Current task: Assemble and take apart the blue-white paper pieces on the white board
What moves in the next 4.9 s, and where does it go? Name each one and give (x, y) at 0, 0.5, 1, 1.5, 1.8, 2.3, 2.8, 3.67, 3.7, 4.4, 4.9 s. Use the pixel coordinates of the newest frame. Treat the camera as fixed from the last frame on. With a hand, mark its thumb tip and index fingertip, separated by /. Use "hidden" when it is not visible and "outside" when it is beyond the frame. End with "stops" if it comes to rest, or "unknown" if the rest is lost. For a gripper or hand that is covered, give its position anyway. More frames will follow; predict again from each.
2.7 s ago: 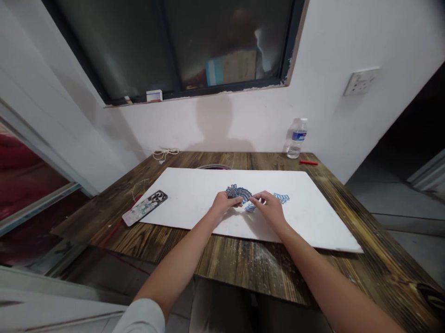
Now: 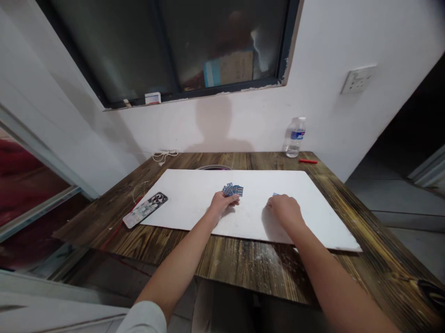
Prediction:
bunch of blue-white paper pieces: (233, 190) (240, 196) (237, 192) (239, 194) (240, 195) (234, 190) (240, 195) stops
blue-white paper piece: hidden hidden (251, 196) (250, 209) stops
left hand: (241, 195)/(237, 197) (248, 204)/(245, 204) (244, 198)/(242, 199) (247, 202)/(244, 203) (248, 203)/(245, 205) (242, 196)/(240, 199) (248, 204)/(245, 206) (245, 199)/(242, 202) stops
right hand: (274, 206)/(270, 208) (250, 197)/(252, 200) (254, 196)/(255, 199) (249, 198)/(251, 200) (249, 197)/(252, 202) (254, 200)/(259, 206) (248, 199)/(251, 204) (253, 199)/(260, 207) (252, 198)/(258, 206) stops

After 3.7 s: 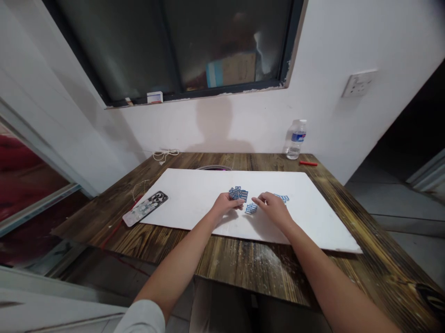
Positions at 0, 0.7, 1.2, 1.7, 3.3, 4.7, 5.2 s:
bunch of blue-white paper pieces: (238, 193) (241, 194) (239, 194) (242, 196) (237, 190) (244, 202) (242, 198)
left hand: (246, 201)/(243, 203) (247, 202)/(245, 203) (247, 201)/(244, 204) (249, 205)/(245, 208) (245, 197)/(240, 200) (251, 212)/(247, 212) (250, 207)/(246, 208)
right hand: (252, 199)/(258, 206) (254, 197)/(255, 203) (252, 199)/(256, 205) (250, 198)/(254, 204) (249, 213)/(250, 217) (251, 196)/(250, 200) (257, 195)/(257, 201)

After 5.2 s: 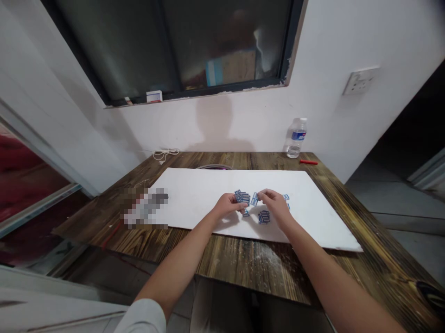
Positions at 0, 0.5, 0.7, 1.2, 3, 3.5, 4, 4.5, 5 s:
bunch of blue-white paper pieces: (242, 197) (248, 207) (250, 213) (249, 214) (238, 194) (243, 198) (240, 196) (228, 187) (224, 185)
blue-white paper piece: hidden hidden hidden hidden hidden hidden (253, 194) (246, 209) hidden
left hand: (250, 207)/(246, 207) (251, 217)/(247, 217) (250, 225)/(247, 224) (252, 225)/(250, 223) (246, 202)/(242, 204) (248, 206)/(247, 205) (247, 205)/(246, 206) (236, 190)/(234, 195) (230, 189)/(230, 192)
right hand: (257, 194)/(257, 200) (251, 196)/(248, 200) (247, 202)/(248, 208) (256, 192)/(259, 201) (255, 195)/(252, 198) (254, 193)/(255, 199) (255, 192)/(256, 195) (257, 195)/(254, 195) (248, 213)/(239, 210)

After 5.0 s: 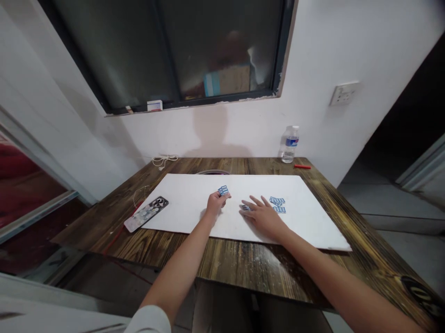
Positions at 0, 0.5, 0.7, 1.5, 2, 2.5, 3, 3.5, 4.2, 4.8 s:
bunch of blue-white paper pieces: (223, 191) (222, 191) (222, 191) (235, 203) (238, 202) (234, 198) (234, 199) (232, 194) (235, 199) (237, 199)
pile of blue-white paper pieces: (277, 201) (271, 207) (261, 214) (266, 212) stops
left hand: (230, 193)/(229, 197) (229, 194)/(228, 197) (229, 194)/(227, 197) (239, 209)/(235, 210) (239, 206)/(235, 211) (235, 200)/(236, 205) (237, 201)/(234, 206) (235, 195)/(233, 200) (233, 202)/(233, 204) (236, 202)/(234, 204)
right hand: (247, 217)/(239, 214) (274, 210)/(273, 196) (259, 228)/(256, 202) (277, 203)/(269, 197) (274, 203)/(268, 200) (271, 205)/(266, 203) (270, 206)/(267, 202) (262, 212)/(265, 200) (260, 211)/(261, 201) (266, 207)/(265, 202)

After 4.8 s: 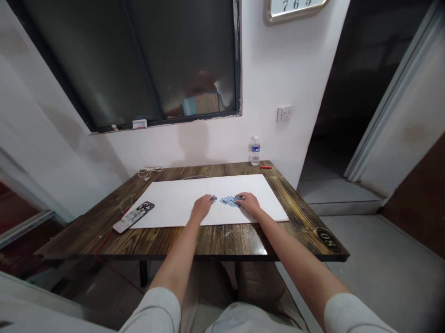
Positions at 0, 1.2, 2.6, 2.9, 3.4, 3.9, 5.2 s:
bunch of blue-white paper pieces: (213, 198) (199, 193) (228, 197) (224, 196) (216, 193) stops
left hand: (213, 200)/(212, 202) (204, 193)/(202, 197) (231, 198)/(231, 201) (225, 197)/(226, 196) (219, 193)/(219, 195) stops

